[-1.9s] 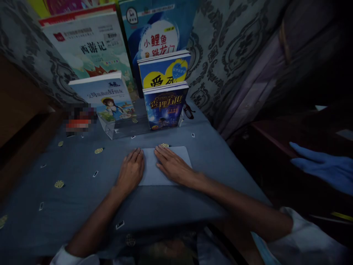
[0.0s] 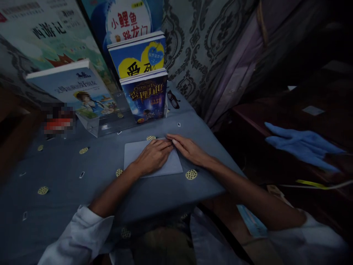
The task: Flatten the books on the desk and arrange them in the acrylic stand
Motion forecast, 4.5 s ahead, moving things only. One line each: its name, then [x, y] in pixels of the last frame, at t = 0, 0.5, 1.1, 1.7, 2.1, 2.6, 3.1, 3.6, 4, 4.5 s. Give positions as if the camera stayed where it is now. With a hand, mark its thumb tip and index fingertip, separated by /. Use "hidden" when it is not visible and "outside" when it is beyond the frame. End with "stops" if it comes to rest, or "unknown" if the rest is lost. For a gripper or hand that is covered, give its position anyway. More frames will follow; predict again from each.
gray-blue notebook: [152, 158] [151, 158] [149, 161] [148, 162] [151, 159] [154, 158] [153, 158] [152, 159] [155, 175] [159, 199]
left hand: [170, 153]/[176, 149] [156, 171]/[164, 162] [122, 150]/[132, 145] [121, 144]/[125, 133] [129, 151]/[131, 142] [144, 160]/[140, 145] [190, 174]/[182, 149] [151, 178]/[144, 153] [149, 195]/[140, 161] [144, 212]/[145, 176]
right hand: [172, 141]/[163, 135] [169, 149]/[162, 140] [127, 190]/[115, 186] [125, 159]/[115, 160] [146, 153]/[136, 149] [170, 145]/[160, 138] [173, 139]/[163, 131] [166, 154]/[159, 142] [177, 195]/[165, 166] [185, 202]/[171, 188]

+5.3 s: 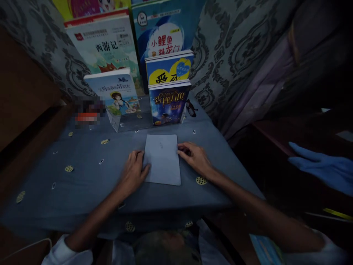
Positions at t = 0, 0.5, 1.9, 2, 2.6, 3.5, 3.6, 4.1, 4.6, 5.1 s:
left hand: [148, 163]/[146, 151] [155, 149]/[151, 137] [170, 146]/[174, 136] [170, 147]/[175, 138] [175, 186]/[183, 177] [145, 149]/[149, 143] [143, 159]/[149, 153] [139, 187]/[148, 181] [152, 185]/[161, 177] [155, 170]/[162, 164]
right hand: [178, 151]/[175, 148] [174, 152]/[169, 146] [177, 178]/[172, 159] [177, 178]/[172, 161] [178, 177]/[176, 153] [177, 177]/[170, 161] [177, 177]/[170, 161] [176, 177]/[170, 162] [165, 186]/[155, 173] [165, 172]/[156, 163]

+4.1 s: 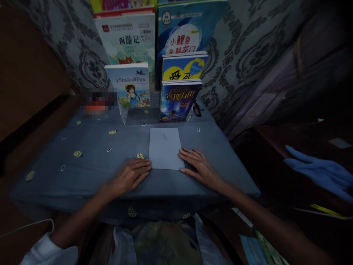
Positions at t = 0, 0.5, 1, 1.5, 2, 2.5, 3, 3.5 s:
left hand: [147, 173]/[155, 168] [159, 173]/[167, 166] [162, 160]/[168, 155] [160, 138]/[164, 133] [159, 137]/[164, 132] [159, 138]/[162, 132] [169, 140]/[170, 131] [182, 163]/[187, 151]
right hand: [181, 168]/[176, 155] [171, 175]/[162, 163] [171, 163]/[163, 154] [172, 137]/[166, 132] [175, 138]/[171, 131] [176, 155]/[172, 145] [179, 168]/[174, 155] [180, 166]/[182, 148]

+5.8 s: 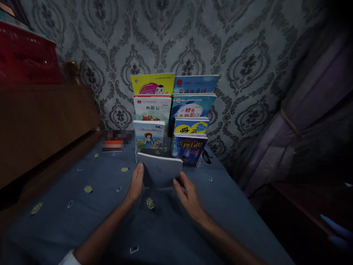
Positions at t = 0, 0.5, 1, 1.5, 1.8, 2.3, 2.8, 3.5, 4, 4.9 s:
gray-blue notebook: [159, 170] [155, 174] [149, 128] [149, 130] [149, 135] stops
black book with colorful pictures: [119, 135] [119, 135] [119, 135] [119, 135] [119, 135] [119, 135] [119, 135] [122, 135] [115, 143] [176, 205]
right hand: [173, 180]/[171, 180] [164, 178]/[165, 180] [159, 136]/[161, 137] [159, 137]/[160, 138] [159, 141]/[161, 130] [159, 142]/[161, 131] [160, 143]/[162, 131] [155, 177]/[150, 170] [154, 177]/[149, 173] [145, 204]/[137, 197]

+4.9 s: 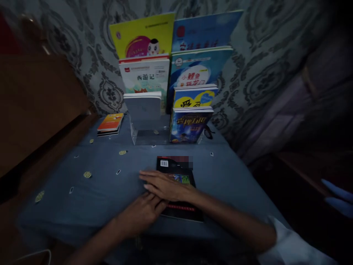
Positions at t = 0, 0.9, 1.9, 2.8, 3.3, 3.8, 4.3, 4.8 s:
black book with colorful pictures: [178, 184] [189, 181] [191, 181] [189, 184] [192, 181] stops
left hand: [157, 210]/[172, 199] [174, 205]/[184, 192] [178, 164]/[178, 156] [175, 164]/[176, 157] [196, 164]/[200, 156] [199, 166]/[203, 162] [215, 218]/[226, 216] [170, 157]/[178, 157]
right hand: [145, 186]/[137, 179] [192, 165]/[189, 155] [197, 165]/[192, 159] [197, 169]/[192, 160] [204, 166]/[204, 149] [207, 163]/[199, 151] [203, 165]/[196, 156] [184, 170]/[177, 164]

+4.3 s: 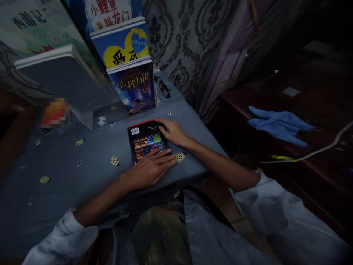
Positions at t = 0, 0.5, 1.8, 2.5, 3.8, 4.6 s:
black book with colorful pictures: [148, 145] [151, 146] [151, 146] [151, 141] [146, 136] [146, 140]
left hand: [168, 168]/[178, 162] [128, 131]/[137, 127] [129, 136]/[136, 130] [131, 131]/[137, 126] [162, 149]/[169, 141] [124, 131]/[129, 125]
right hand: [160, 127]/[153, 120] [143, 138]/[136, 135] [146, 134]/[140, 127] [150, 125]/[143, 121] [154, 116]/[146, 111] [133, 156]/[124, 153]

